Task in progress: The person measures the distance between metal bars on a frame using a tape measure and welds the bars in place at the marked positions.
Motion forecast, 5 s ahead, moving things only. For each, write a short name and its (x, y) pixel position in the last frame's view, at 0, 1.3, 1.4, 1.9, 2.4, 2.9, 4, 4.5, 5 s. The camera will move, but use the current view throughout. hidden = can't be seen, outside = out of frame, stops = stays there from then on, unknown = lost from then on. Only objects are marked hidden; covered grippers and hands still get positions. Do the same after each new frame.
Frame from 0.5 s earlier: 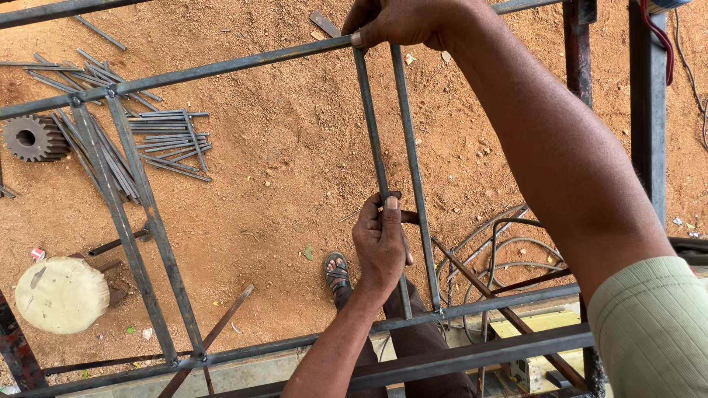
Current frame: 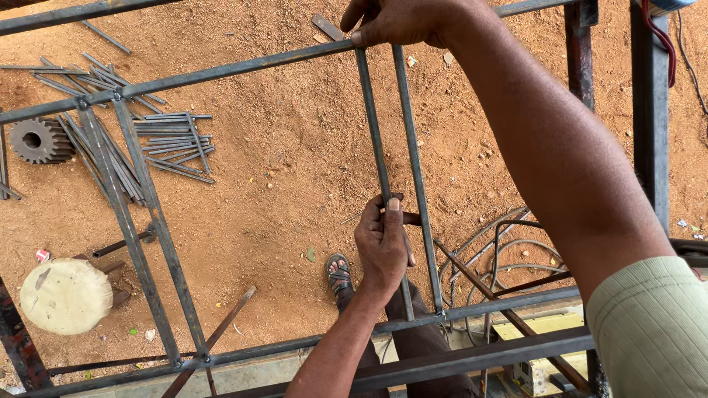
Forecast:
blue tape measure: (668, 6) outside outside (516, 202) (566, 367) (532, 187) (531, 38) (580, 6) hidden

